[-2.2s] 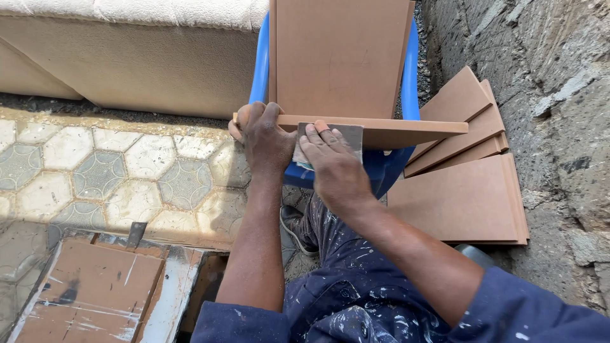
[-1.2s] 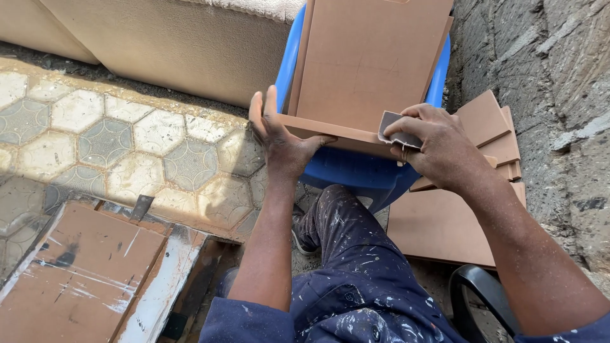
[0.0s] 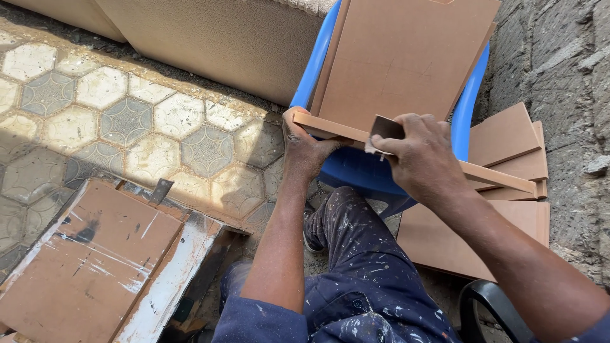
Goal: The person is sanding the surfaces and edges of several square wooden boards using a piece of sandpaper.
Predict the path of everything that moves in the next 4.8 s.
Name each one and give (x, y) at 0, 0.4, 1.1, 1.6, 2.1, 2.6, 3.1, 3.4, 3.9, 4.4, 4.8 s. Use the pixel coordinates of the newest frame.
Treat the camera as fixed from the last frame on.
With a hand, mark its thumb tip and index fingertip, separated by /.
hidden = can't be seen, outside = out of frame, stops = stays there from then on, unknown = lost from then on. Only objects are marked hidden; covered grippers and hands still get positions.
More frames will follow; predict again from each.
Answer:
folded dark sandpaper: (385, 132) (324, 122) (357, 122) (347, 122) (321, 114) (299, 104) (393, 127) (330, 113) (444, 146) (436, 136) (397, 122)
left hand: (350, 137)/(306, 116) (328, 132)/(305, 121) (340, 129)/(309, 112) (337, 127)/(306, 115) (332, 127)/(301, 106) (338, 134)/(300, 101) (360, 138)/(306, 109) (328, 119)/(311, 117) (333, 123)/(338, 123) (365, 117)/(364, 128) (359, 114)/(359, 125)
right hand: (382, 153)/(376, 148) (324, 137)/(319, 137) (358, 141)/(353, 136) (347, 140)/(342, 137) (325, 132)/(321, 130) (299, 111)/(298, 117) (396, 149)/(383, 136) (330, 125)/(322, 124) (442, 170)/(430, 155) (434, 159)/(427, 152) (396, 143)/(391, 140)

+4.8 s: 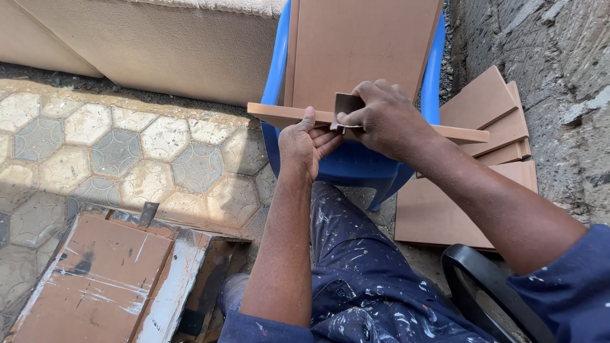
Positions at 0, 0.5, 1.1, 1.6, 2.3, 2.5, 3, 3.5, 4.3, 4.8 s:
folded dark sandpaper: (347, 109) (366, 104) (440, 145) (465, 165) (438, 153) (431, 146) (415, 163) (378, 127) (372, 51) (371, 60)
square brown wooden board: (367, 127) (360, 123) (351, 121) (342, 120) (341, 118) (342, 117) (348, 113) (361, 107) (359, 84) (359, 75)
left hand: (311, 108)/(318, 118) (335, 104)/(348, 117) (337, 93)/(343, 110) (335, 90)/(338, 110) (338, 86)/(335, 110) (339, 85)/(344, 109) (398, 145)/(422, 102) (300, 113)/(293, 71) (342, 43)/(345, 2) (353, 65)/(355, 25)
right hand: (351, 129)/(344, 127) (367, 124)/(360, 124) (435, 167)/(427, 154) (460, 171)/(467, 169) (435, 159)/(440, 154) (430, 158)/(433, 156) (410, 165)/(410, 161) (383, 136)/(381, 134) (371, 63)/(373, 55) (369, 65)/(368, 62)

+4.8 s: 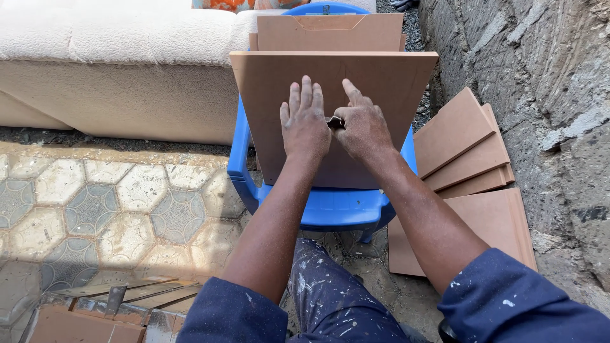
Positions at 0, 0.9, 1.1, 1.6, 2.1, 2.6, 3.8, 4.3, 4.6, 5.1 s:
folded dark sandpaper: (335, 122) (335, 235) (303, 256) outside outside outside outside outside outside hidden
square brown wooden board: (332, 114) (299, 245) stops
left hand: (319, 125)/(315, 86) (326, 225)/(326, 202) (292, 247)/(288, 217) outside outside outside outside outside outside outside
right hand: (334, 127)/(333, 123) (337, 235)/(321, 227) (302, 259)/(290, 248) outside outside outside outside outside outside outside

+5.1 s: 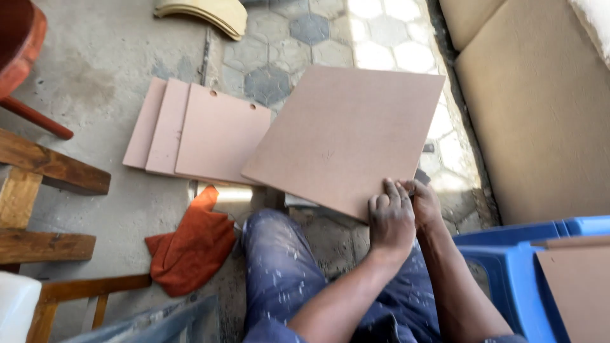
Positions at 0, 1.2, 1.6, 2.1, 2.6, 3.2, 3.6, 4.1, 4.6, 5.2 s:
folded dark sandpaper: hidden (409, 203) (404, 203) (403, 200) (406, 210) (395, 209) (394, 210) (406, 209) (420, 204) (436, 191)
square brown wooden board with hinge holes: (348, 141) (388, 132) (387, 130) (384, 133) (381, 130) (382, 132) (380, 132) (379, 131) (387, 126) (392, 123)
left hand: (398, 202)/(399, 183) (407, 235)/(386, 208) (393, 241)/(382, 211) (384, 220)/(386, 214) (386, 211)/(383, 211) (377, 203)/(370, 201) (378, 205)/(372, 205) (384, 201)/(375, 204) (388, 200)/(390, 207) (399, 189)/(400, 200)
right hand: (395, 183)/(390, 185) (390, 214)/(391, 198) (381, 214)/(385, 198) (378, 212)/(384, 196) (394, 231)/(389, 205) (375, 227)/(377, 204) (376, 227)/(374, 208) (386, 224)/(391, 203) (398, 219)/(405, 198) (414, 209)/(425, 185)

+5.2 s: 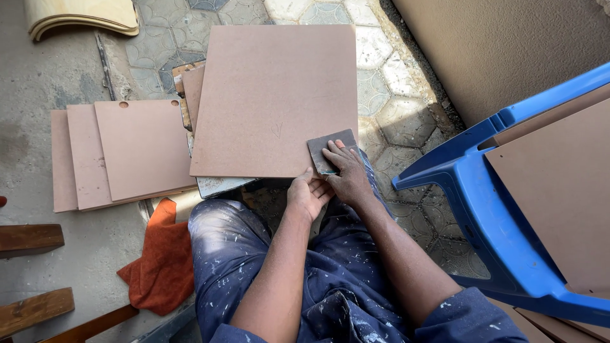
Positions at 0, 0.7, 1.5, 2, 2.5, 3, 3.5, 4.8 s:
folded dark sandpaper: (334, 152) (339, 154) (409, 138) (403, 137) (380, 151) (369, 145) (371, 171) (376, 143)
square brown wooden board with hinge holes: (276, 100) (268, 122) (275, 115) stops
left hand: (303, 163)/(314, 170) (305, 174)/(317, 179) (362, 184)/(373, 166) (379, 186)/(383, 180) (345, 124)/(322, 102) (357, 134)/(332, 108) (360, 138)/(334, 110) (360, 132)/(333, 108)
right hand: (320, 176)/(323, 149) (333, 179)/(328, 153) (411, 128)/(409, 132) (402, 132)/(402, 134) (370, 152)/(369, 145) (370, 149)/(362, 155) (375, 179)/(368, 185) (367, 139)/(364, 146)

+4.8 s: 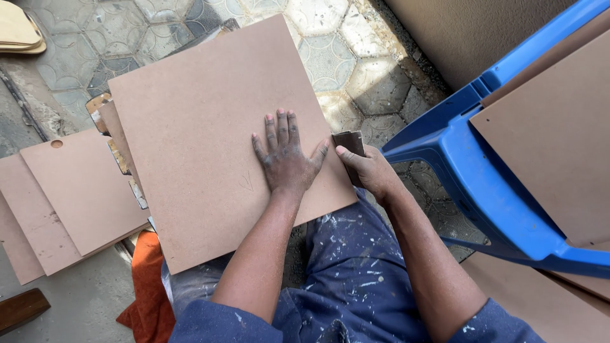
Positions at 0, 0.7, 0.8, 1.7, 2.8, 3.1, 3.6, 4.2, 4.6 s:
folded dark sandpaper: (350, 152) (349, 158) (350, 166) (355, 184) (350, 180) (353, 186) (360, 148) (321, 136) (315, 149)
left hand: (329, 142)/(292, 116) (326, 135)/(290, 109) (327, 136)/(291, 110) (327, 137)/(292, 105) (328, 139)/(293, 112) (336, 144)/(295, 107) (325, 165)/(292, 119) (310, 112)/(273, 90) (287, 113)/(273, 91)
right hand: (338, 151)/(337, 158) (345, 151)/(340, 160) (345, 165)/(340, 168) (362, 200)/(357, 202) (351, 194)/(345, 194) (356, 203)/(348, 201) (353, 165)/(348, 162) (315, 147)/(310, 140) (323, 172)/(309, 134)

